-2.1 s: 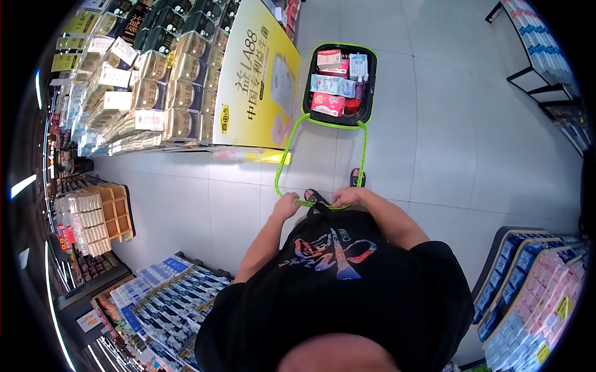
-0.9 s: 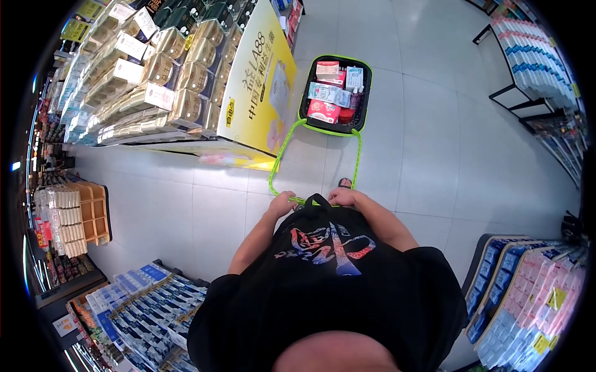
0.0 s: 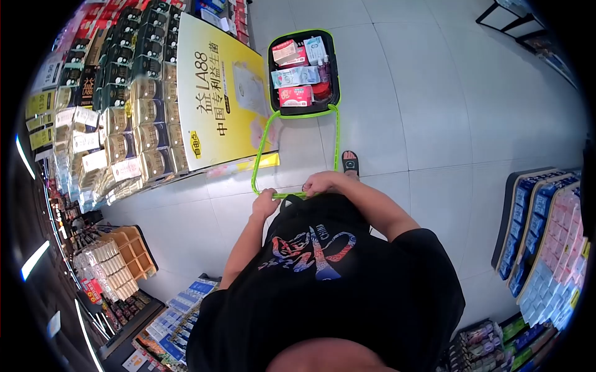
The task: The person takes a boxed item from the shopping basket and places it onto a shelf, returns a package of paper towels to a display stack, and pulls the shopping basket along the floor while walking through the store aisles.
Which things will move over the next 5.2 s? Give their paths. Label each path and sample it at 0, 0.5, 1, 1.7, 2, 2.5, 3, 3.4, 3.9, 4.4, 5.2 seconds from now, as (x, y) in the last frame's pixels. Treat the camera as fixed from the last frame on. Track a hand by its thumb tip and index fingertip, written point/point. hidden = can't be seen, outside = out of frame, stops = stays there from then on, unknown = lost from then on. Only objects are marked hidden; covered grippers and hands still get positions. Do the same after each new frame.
black shopping basket with green rim and handle: (304, 75) (314, 69) (311, 69) (307, 71) (306, 72) (306, 72) (305, 76) (303, 77) (299, 79) (293, 81) (288, 81)
left hand: (279, 200)/(275, 194) (280, 194)/(274, 189) (284, 197)/(280, 190) (284, 198)/(279, 190) (284, 198)/(278, 190) (291, 197)/(283, 189) (289, 199)/(284, 190) (294, 197)/(288, 189) (294, 197)/(290, 192) (290, 199)/(287, 194) (287, 198)/(284, 192)
right hand: (310, 197)/(312, 193) (309, 189)/(312, 186) (310, 188)/(313, 186) (310, 191)/(312, 188) (310, 190)/(312, 187) (314, 179)/(317, 178) (315, 180)/(316, 178) (318, 176)/(319, 173) (326, 176)/(325, 173) (323, 178)/(322, 173) (319, 178)/(318, 173)

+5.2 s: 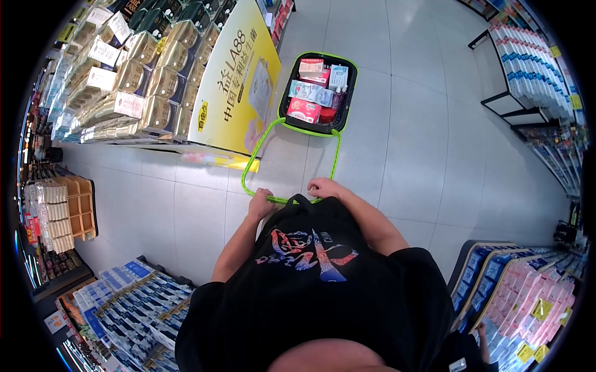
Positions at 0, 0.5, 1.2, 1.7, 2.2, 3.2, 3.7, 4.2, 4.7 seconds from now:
black shopping basket with green rim and handle: (317, 95) (320, 88) (321, 86) (323, 87) (324, 87) (310, 41) (329, 12) outside outside
left hand: (272, 204)/(271, 196) (274, 199)/(273, 193) (276, 195)/(275, 190) (270, 182)/(265, 175) (276, 181)/(272, 178) (274, 114)/(273, 113) (285, 71)/(284, 70) (305, 36)/(303, 37) (351, 10)/(341, 14)
right hand: (311, 194)/(310, 189) (312, 189)/(312, 185) (313, 199)/(312, 196) (321, 193)/(325, 189) (332, 191)/(334, 187) (334, 121)/(334, 119) (338, 71)/(335, 70) (352, 41)/(350, 43) (383, 16)/(380, 14)

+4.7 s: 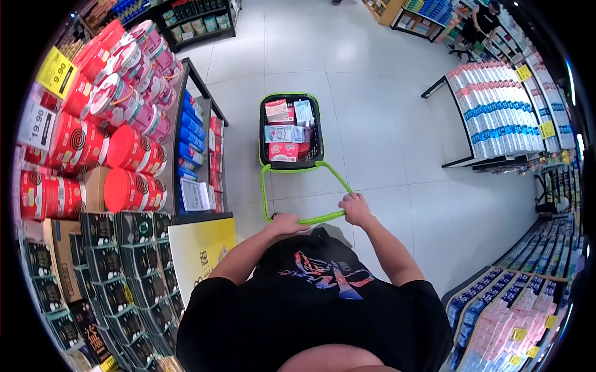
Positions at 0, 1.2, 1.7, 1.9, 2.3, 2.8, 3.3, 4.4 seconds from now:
black shopping basket with green rim and handle: (291, 134) (320, 66) (295, 48) (288, 39) (281, 26) (268, 21) (247, 22) (205, 24)
left hand: (308, 231)/(295, 227) (375, 120)/(366, 130) (357, 87)/(351, 94) (342, 75)/(337, 82) (332, 52)/(327, 58) (324, 33)/(321, 40) (303, 20)/(302, 27) (246, 19)/(244, 23)
right hand: (349, 214)/(344, 209) (380, 106)/(386, 97) (362, 72)/(365, 67) (347, 61)/(350, 57) (334, 39)/(336, 36) (322, 25)/(321, 21) (300, 15)/(300, 13) (246, 13)/(247, 15)

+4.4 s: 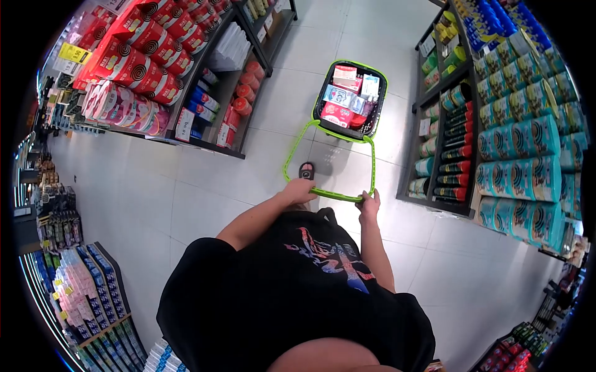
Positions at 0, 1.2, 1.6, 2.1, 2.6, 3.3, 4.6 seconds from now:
black shopping basket with green rim and handle: (350, 101) (375, 33) (380, 19) (370, 8) outside outside outside
left hand: (314, 198)/(310, 191) (362, 102)/(356, 101) (379, 75)/(373, 74) (377, 53)/(371, 55) (372, 38)/(366, 41) (387, 24)/(381, 28) outside
right hand: (362, 194)/(372, 191) (407, 97)/(406, 98) (410, 74)/(409, 76) (411, 55)/(410, 57) (405, 39)/(407, 41) (412, 27)/(412, 29) outside

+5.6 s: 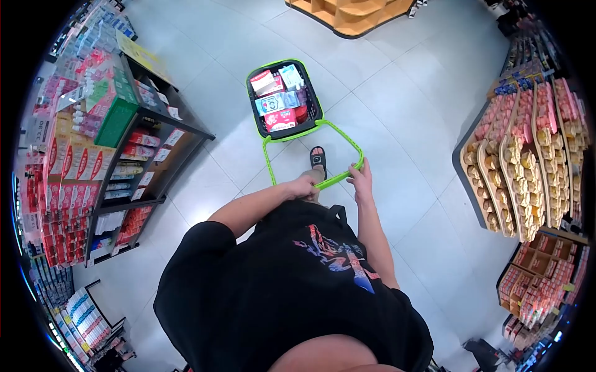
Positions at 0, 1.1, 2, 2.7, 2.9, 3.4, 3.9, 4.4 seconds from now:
black shopping basket with green rim and handle: (284, 101) (274, 52) (271, 36) (246, 33) (239, 31) (216, 29) (193, 33) (170, 43)
left hand: (319, 191)/(317, 193) (342, 86)/(340, 91) (340, 57)/(338, 61) (309, 36)/(310, 38) (301, 33)/(302, 37) (267, 17)/(269, 20) (234, 31)/(233, 36) (182, 57)/(182, 59)
right hand: (351, 168)/(364, 158) (363, 80)/(364, 73) (349, 41)/(340, 36) (322, 16)/(314, 14) (313, 11)/(304, 9) (285, 5)/(277, 6) (252, 14)/(251, 16) (205, 37)/(206, 38)

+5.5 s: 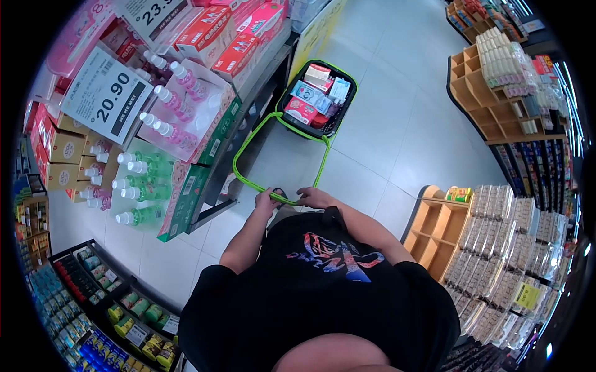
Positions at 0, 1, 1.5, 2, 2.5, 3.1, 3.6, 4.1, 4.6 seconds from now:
black shopping basket with green rim and handle: (317, 100) (325, 106) (328, 110) stops
left hand: (271, 188)/(273, 190) (266, 197)/(265, 198) (308, 220)/(303, 219) (312, 228)/(309, 228) (314, 232)/(312, 232) stops
right hand: (300, 203)/(298, 193) (369, 238)/(369, 235) (368, 256)/(367, 257) (370, 242)/(367, 240) (367, 250)/(365, 249) (368, 243)/(366, 243) stops

